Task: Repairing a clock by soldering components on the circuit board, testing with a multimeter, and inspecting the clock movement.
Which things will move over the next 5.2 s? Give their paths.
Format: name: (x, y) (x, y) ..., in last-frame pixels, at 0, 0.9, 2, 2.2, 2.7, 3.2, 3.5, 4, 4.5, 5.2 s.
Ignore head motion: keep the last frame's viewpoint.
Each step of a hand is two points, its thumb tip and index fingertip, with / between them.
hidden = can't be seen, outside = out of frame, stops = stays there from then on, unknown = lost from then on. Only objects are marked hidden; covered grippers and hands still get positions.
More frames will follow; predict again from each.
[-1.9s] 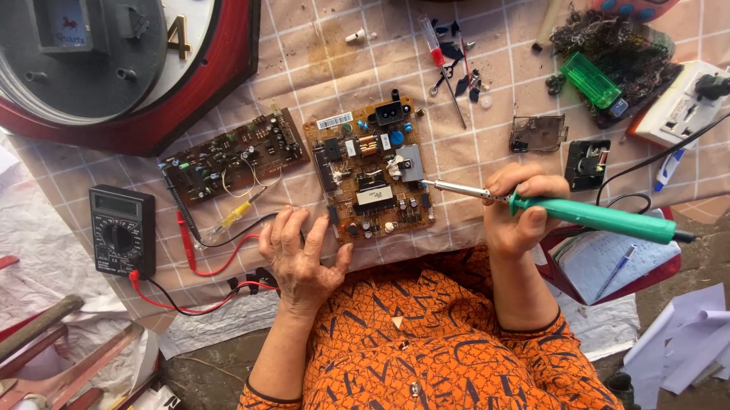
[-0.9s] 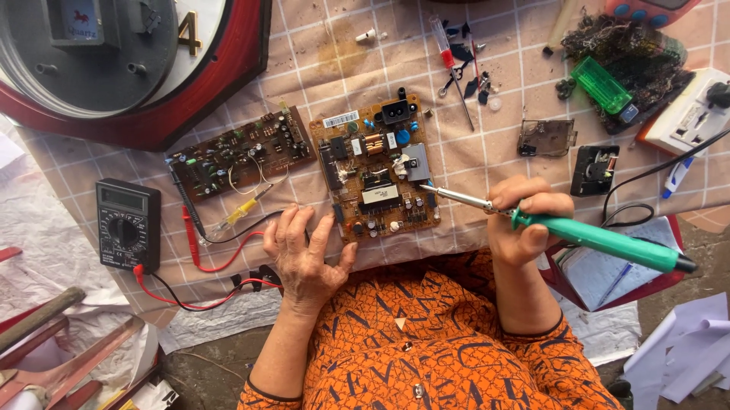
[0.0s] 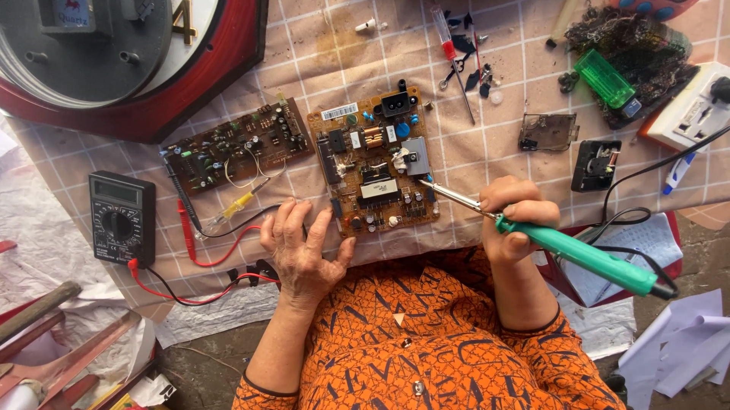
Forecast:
green-handled soldering iron: (541, 236) (498, 203) (474, 200) (472, 202) (497, 202) (492, 195) (493, 193) (523, 186) (512, 193) (514, 201)
right hand: (521, 243)/(513, 216) (476, 208)/(480, 182) (449, 196)/(456, 181) (449, 202)/(457, 186) (477, 201)/(488, 182) (473, 192)/(481, 176) (474, 190)/(481, 174) (509, 184)/(518, 168) (496, 185)/(503, 171) (494, 201)/(498, 182)

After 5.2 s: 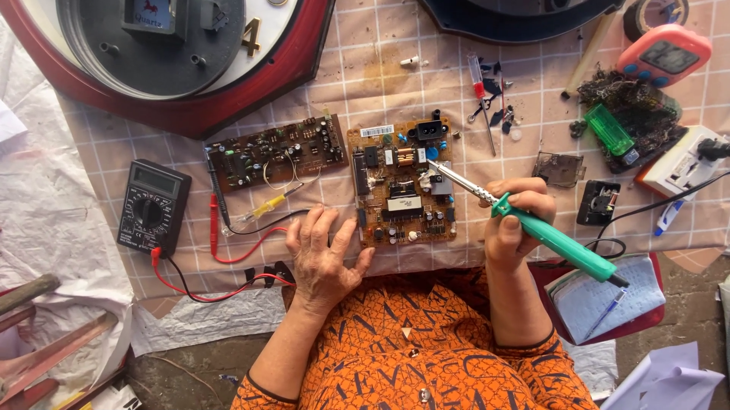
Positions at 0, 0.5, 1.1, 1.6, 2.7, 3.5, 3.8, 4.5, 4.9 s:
green-handled soldering iron: (527, 222) (514, 223) (507, 218) (493, 215) (473, 223) (461, 229) (485, 231) (534, 221) (526, 225)
right hand: (511, 220)/(513, 205) (497, 222)/(499, 208) (489, 219)/(489, 202) (476, 216)/(473, 201) (452, 229)/(451, 216) (437, 235)/(436, 223) (462, 238)/(461, 226) (523, 220)/(519, 211) (508, 222)/(506, 213)

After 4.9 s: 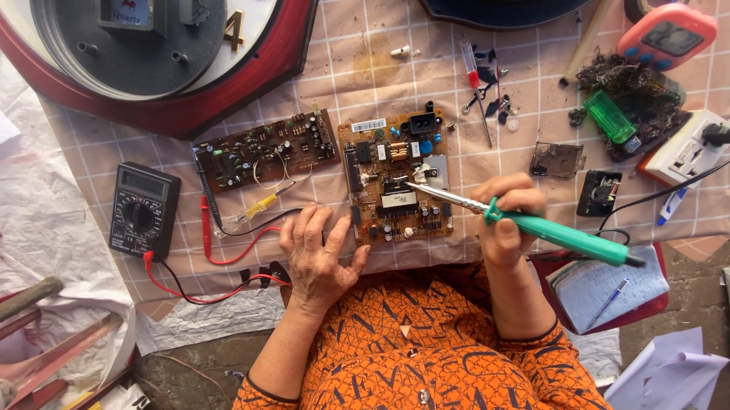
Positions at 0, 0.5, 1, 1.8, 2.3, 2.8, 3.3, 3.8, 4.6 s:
green-handled soldering iron: (525, 222) (555, 224) (558, 214) (548, 215) (560, 205) (580, 232) (584, 224) (580, 213) (569, 205)
left hand: (368, 242)/(349, 215) (369, 240)/(350, 214) (370, 237)/(351, 212) (372, 252)/(348, 224) (373, 274)/(348, 256) (376, 290)/(355, 270) (380, 283)/(359, 260) (379, 279)/(358, 254) (359, 285)/(339, 260)
right hand: (506, 220)/(505, 210) (545, 219)/(540, 212) (549, 209)/(542, 203) (535, 214)/(523, 190) (551, 205)/(529, 181) (575, 231)/(557, 207) (582, 223)/(560, 201) (572, 209)/(554, 188) (561, 192)/(552, 183)

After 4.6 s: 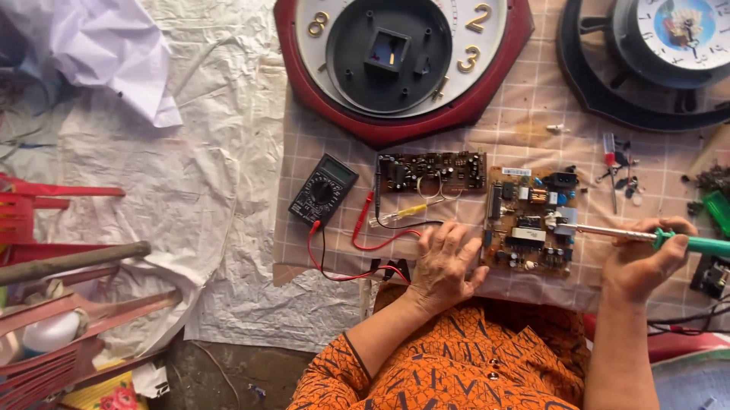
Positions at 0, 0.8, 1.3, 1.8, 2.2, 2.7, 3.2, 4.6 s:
green-handled soldering iron: (688, 244) (676, 233) (676, 236) (664, 226) (662, 245) (674, 240) (649, 254) (686, 253)
left hand: (485, 265)/(476, 238) (475, 248)/(471, 221) (483, 251)/(480, 224) (447, 249)/(447, 226) (492, 167)/(491, 150) (485, 173)/(490, 157) (498, 175)/(496, 164) (482, 268)/(470, 235)
right hand: (681, 231)/(671, 225) (671, 223)/(658, 215) (675, 222)/(663, 218) (642, 212)/(647, 209) (638, 237)/(647, 228) (637, 235)/(650, 219) (634, 246)/(637, 247) (661, 243)/(668, 244)

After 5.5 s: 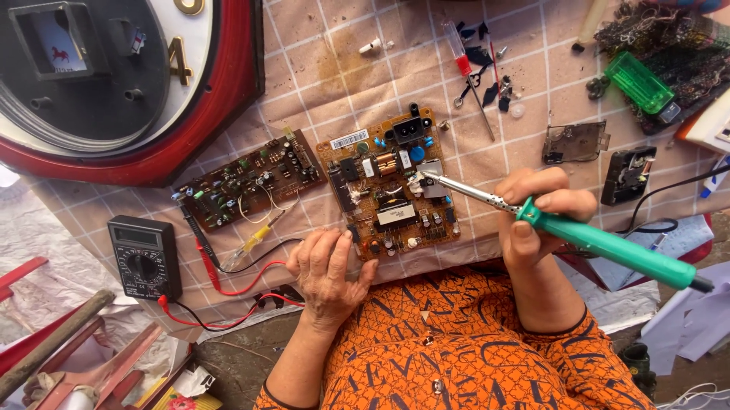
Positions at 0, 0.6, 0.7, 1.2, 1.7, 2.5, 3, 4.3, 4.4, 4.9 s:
green-handled soldering iron: (563, 228) (544, 228) (548, 224) (541, 226) (541, 230) (529, 236) (531, 230) (523, 235) (532, 235) (543, 219)
right hand: (521, 223)/(552, 207) (498, 229)/(527, 211) (510, 221)/(535, 204) (504, 223)/(527, 205) (500, 226)/(528, 213) (489, 238)/(514, 220) (494, 232)/(517, 214) (484, 240)/(502, 221) (492, 233)/(511, 219) (506, 224)/(523, 208)

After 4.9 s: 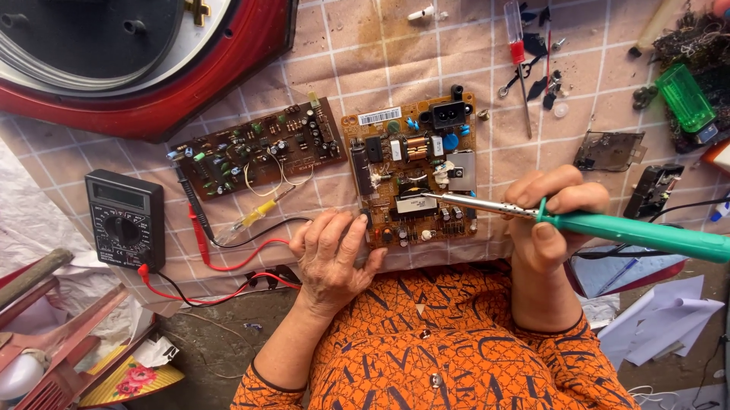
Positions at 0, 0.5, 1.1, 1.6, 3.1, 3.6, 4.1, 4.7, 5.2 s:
green-handled soldering iron: (583, 222) (581, 219) (596, 226) (605, 237) (596, 255) (606, 256) (593, 256) (598, 254) (570, 269)
right hand: (541, 223)/(560, 208) (537, 221)/(556, 206) (552, 222)/(571, 210) (570, 231)/(589, 215) (530, 249)/(573, 219) (546, 233)/(578, 220) (535, 232)/(566, 221) (532, 241)/(562, 226) (496, 246)/(520, 240)

